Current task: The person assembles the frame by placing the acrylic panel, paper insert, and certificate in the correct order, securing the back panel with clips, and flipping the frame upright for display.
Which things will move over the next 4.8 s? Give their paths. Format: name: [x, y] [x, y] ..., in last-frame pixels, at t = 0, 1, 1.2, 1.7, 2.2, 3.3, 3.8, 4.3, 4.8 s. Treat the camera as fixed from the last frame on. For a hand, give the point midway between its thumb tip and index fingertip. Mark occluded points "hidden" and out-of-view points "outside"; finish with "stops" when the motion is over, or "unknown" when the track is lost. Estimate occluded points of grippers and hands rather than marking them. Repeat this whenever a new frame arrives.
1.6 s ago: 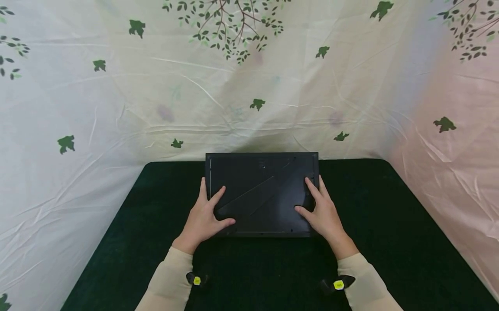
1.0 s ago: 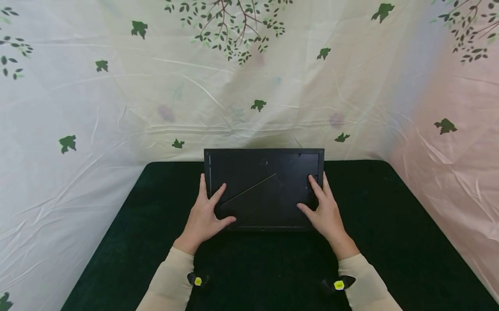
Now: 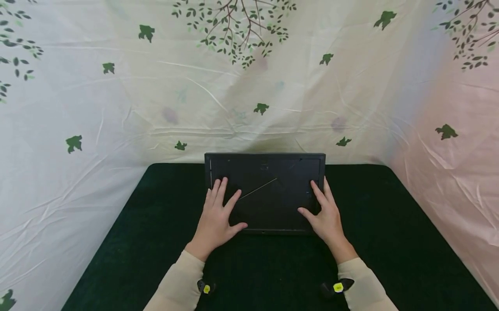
black picture frame: [265, 194] [265, 194] [265, 194] [265, 197] [265, 197] [272, 173] [271, 175] [268, 180] [267, 183]
left hand: [244, 208] [256, 201] [256, 203] unknown
right hand: [306, 195] [306, 196] [307, 195] [306, 174] [301, 172] [301, 168] [298, 177] [294, 195] [306, 204]

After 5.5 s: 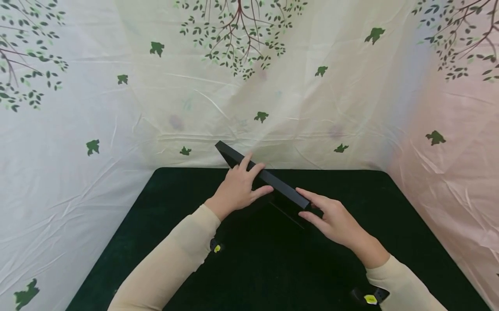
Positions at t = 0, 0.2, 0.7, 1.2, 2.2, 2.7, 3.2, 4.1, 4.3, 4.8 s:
black picture frame: [264, 183] [264, 183] [264, 179] [267, 180] [269, 182] [270, 184] [270, 184] [252, 181] stops
left hand: [269, 176] [267, 175] [266, 169] [268, 165] [259, 180] [271, 196] [264, 194] [224, 173] [222, 169] [217, 166]
right hand: [300, 202] [296, 202] [274, 204] [265, 202] [286, 197] [288, 184] [286, 176] [284, 159] [284, 151] [289, 147]

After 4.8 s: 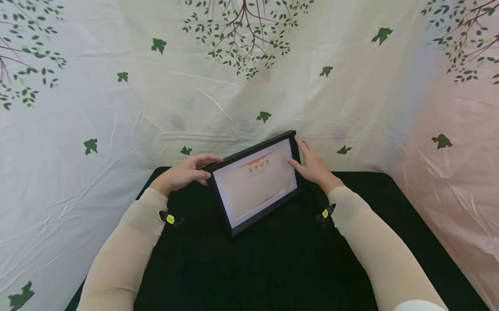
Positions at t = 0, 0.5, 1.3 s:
black picture frame: [255, 182] [259, 184] [272, 183]
left hand: [219, 168] [219, 165] [228, 152]
right hand: [292, 149] [298, 152] [318, 165]

